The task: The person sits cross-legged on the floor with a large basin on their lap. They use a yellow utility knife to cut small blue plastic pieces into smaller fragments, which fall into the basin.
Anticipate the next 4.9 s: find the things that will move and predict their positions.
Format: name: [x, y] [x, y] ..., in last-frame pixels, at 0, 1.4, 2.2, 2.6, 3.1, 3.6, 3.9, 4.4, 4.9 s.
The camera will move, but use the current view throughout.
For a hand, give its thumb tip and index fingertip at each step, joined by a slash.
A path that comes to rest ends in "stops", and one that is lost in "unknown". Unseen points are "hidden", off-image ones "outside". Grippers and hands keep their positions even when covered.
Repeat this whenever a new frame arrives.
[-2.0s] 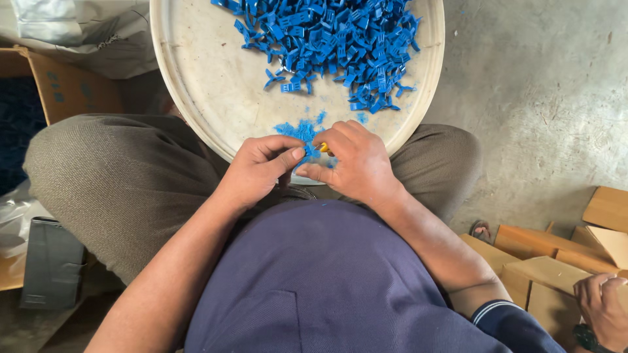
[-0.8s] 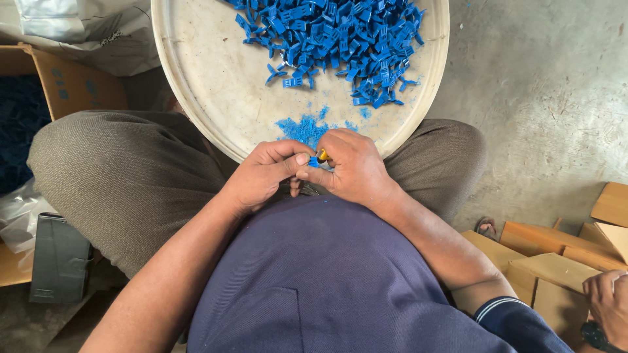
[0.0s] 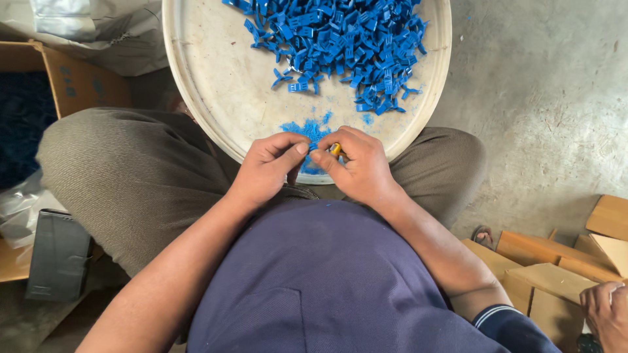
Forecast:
yellow utility knife: [336, 150] [327, 161] [328, 144] [327, 147] [330, 148] [329, 148] [334, 147] [343, 139] [331, 141]
small blue plastic clip: [311, 151] [314, 151] [315, 144] [316, 146] [311, 146] [308, 139] [305, 138] [314, 152] [315, 155]
left hand: [306, 148]/[315, 150] [307, 147]/[310, 142] [308, 147]/[309, 139] [308, 147]/[308, 139] [303, 144]/[306, 138] [300, 142]/[301, 139] [304, 150]/[294, 127] [311, 163]/[314, 149] [308, 163]/[313, 151]
right hand: [315, 157]/[328, 152] [300, 171]/[330, 164] [310, 164]/[328, 143] [311, 165]/[331, 150] [308, 162]/[332, 149] [310, 160]/[316, 144] [317, 149]/[320, 142] [317, 155]/[323, 133] [303, 178]/[327, 141]

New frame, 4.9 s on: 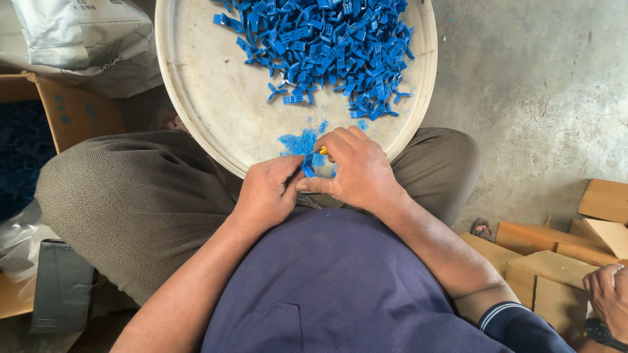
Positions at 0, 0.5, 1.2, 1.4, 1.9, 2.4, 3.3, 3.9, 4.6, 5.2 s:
yellow utility knife: [323, 150] [320, 153] [321, 154] [321, 149] [320, 156] [323, 129] [333, 143] [323, 147] [317, 160] [320, 159]
small blue plastic clip: [308, 165] [308, 163] [307, 163] [307, 162] [304, 156] [280, 159] hidden hidden hidden hidden
small blue plastic clip: [292, 99] [292, 99] [292, 99] [292, 99] [292, 99] [292, 99] [304, 153] [303, 156] [305, 157] [308, 162]
left hand: [301, 173]/[306, 160] [302, 174]/[306, 162] [302, 173]/[305, 161] [302, 172]/[305, 162] [299, 166]/[298, 159] [269, 135]/[273, 118] [302, 151]/[306, 154] [299, 150]/[302, 156] [299, 152]/[304, 161] [301, 155]/[309, 161]
right hand: [298, 189]/[319, 150] [296, 186]/[321, 153] [295, 185]/[322, 156] [296, 185]/[319, 150] [297, 176]/[314, 155] [302, 134]/[304, 120] [312, 150]/[320, 142] [306, 164]/[314, 147] [297, 170]/[323, 162] [297, 173]/[325, 162]

